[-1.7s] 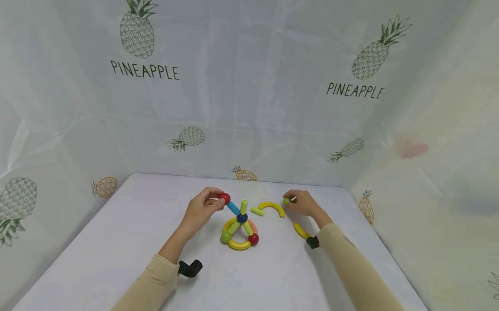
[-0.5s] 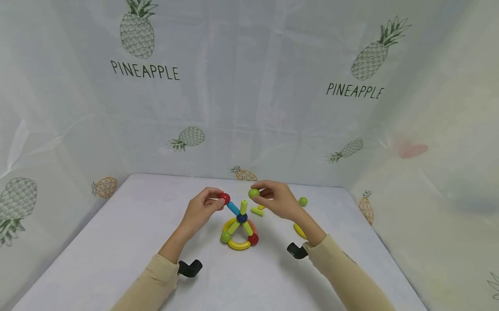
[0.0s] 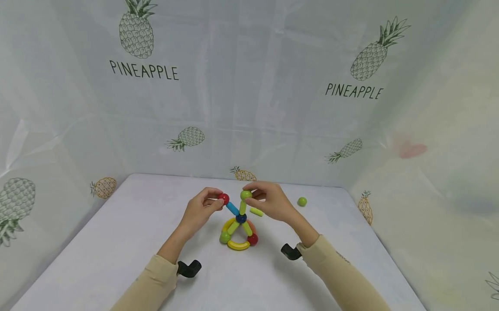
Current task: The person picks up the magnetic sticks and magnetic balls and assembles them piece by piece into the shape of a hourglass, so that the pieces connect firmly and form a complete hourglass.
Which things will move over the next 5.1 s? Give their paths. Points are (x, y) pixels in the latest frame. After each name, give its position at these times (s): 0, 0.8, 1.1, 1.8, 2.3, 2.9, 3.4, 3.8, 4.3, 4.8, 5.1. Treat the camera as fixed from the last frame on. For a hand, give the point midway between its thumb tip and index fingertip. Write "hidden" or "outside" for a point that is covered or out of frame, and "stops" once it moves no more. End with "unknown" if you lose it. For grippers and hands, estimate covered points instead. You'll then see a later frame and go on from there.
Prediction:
yellow curved magnetic stick: (299, 232) (299, 232) (299, 232) (299, 232) (299, 232) (299, 232) (298, 231) (300, 229) (302, 224) (302, 222) (297, 217)
right hand: (244, 199) (242, 200) (242, 200) (262, 206) (285, 227) (299, 233) (300, 235) (302, 232) (305, 227) (305, 225) (300, 219)

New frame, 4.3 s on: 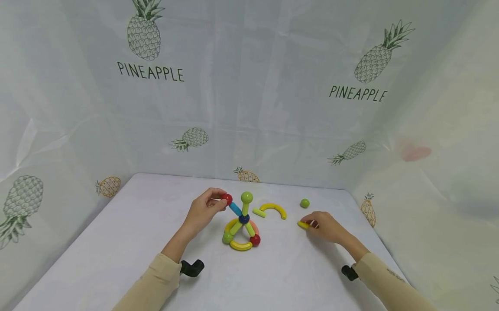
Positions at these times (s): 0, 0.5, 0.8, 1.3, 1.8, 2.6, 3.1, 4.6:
green magnetic ball: (247, 198) (247, 198) (247, 198) (247, 198) (247, 198) (247, 198) (250, 197) (258, 200)
yellow curved magnetic stick: (305, 225) (305, 223) (300, 218) (277, 202) (256, 182) (249, 179) (248, 178) (243, 192)
right hand: (308, 228) (308, 226) (303, 221) (278, 204) (257, 183) (248, 180) (248, 180) (243, 192)

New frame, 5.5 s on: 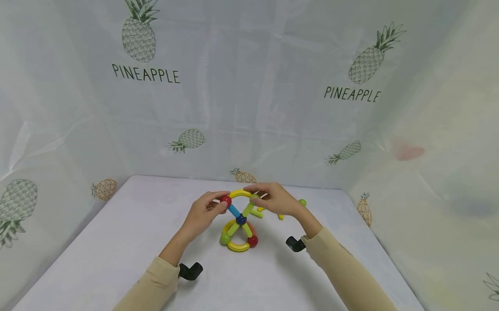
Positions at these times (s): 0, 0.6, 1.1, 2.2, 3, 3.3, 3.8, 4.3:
green magnetic ball: (254, 199) (253, 196) (251, 195) (248, 192) stops
right hand: (248, 198) (248, 197) (247, 196) (244, 193) (245, 193) (245, 193) (257, 202) (255, 211)

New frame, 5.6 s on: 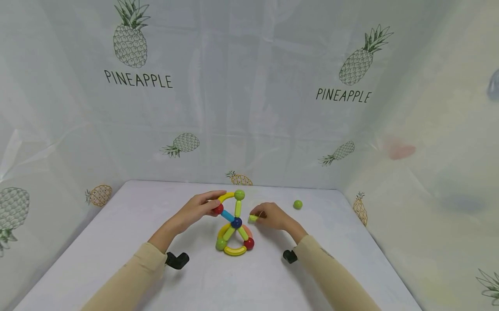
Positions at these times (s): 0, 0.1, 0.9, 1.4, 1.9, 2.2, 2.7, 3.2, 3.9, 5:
short lime magnetic stick: (253, 218) (255, 217) (250, 209) (243, 208) (239, 209) (238, 211) stops
right hand: (254, 221) (254, 220) (249, 212) (242, 210) (239, 211) (238, 212) (237, 214) (240, 213) (282, 207) (298, 208)

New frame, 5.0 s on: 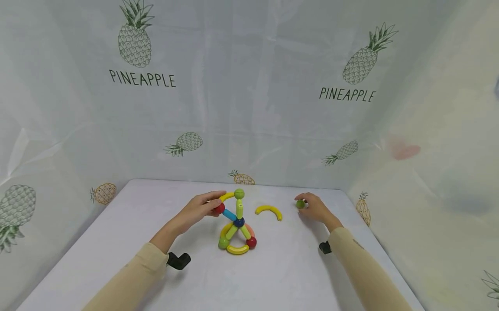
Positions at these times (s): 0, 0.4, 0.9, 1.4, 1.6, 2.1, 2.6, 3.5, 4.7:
green magnetic ball: (300, 204) (298, 207) (285, 201) (265, 199) (260, 200) (246, 199) (240, 201) stops
right hand: (300, 207) (299, 210) (285, 205) (265, 203) (258, 203) (244, 204) (238, 205) (238, 204) (273, 209)

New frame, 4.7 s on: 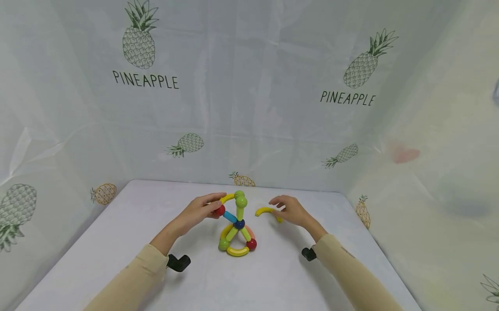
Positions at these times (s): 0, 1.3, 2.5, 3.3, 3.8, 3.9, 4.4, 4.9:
yellow curved magnetic stick: (278, 215) (274, 215) (274, 218) (259, 190) (251, 184) (250, 183) (246, 184) (251, 185)
right hand: (273, 211) (273, 217) (271, 220) (258, 191) (249, 183) (248, 184) (246, 184) (251, 185)

